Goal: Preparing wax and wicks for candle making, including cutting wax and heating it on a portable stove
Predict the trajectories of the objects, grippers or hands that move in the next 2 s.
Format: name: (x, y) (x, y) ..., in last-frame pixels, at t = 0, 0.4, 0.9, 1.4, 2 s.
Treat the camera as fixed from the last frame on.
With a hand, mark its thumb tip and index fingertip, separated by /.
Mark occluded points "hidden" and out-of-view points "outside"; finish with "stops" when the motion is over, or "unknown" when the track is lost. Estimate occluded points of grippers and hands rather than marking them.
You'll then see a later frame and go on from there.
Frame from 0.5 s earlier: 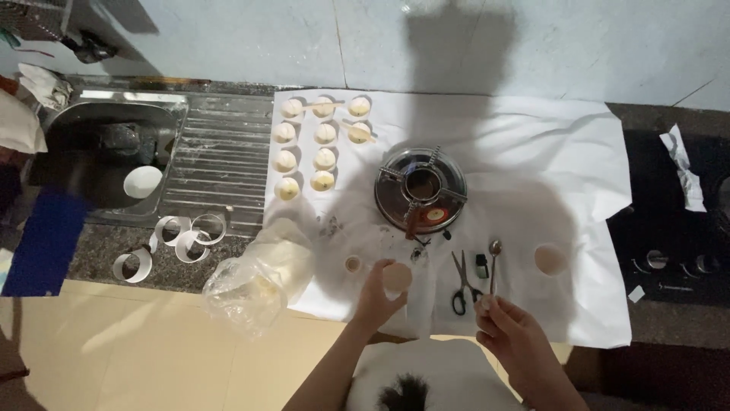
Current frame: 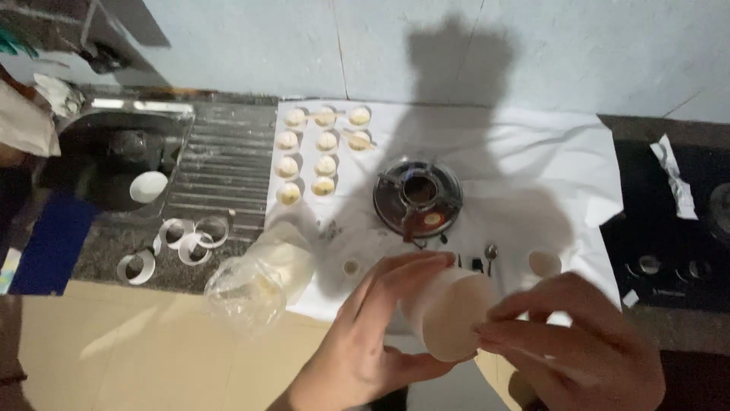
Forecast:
white paper cup: (451, 313) (461, 345) (469, 354) (468, 340) (449, 332)
thin white candle wick: hidden (487, 379) (490, 355) (490, 329) (466, 322)
left hand: (464, 360)/(437, 265) (474, 392)/(464, 291) (472, 407)/(480, 301) (461, 380)/(455, 284) (411, 277)/(468, 291)
right hand: (496, 343)/(486, 336) (478, 329)/(467, 351) (474, 325)/(478, 350) (483, 331)/(481, 340) (462, 313)/(462, 319)

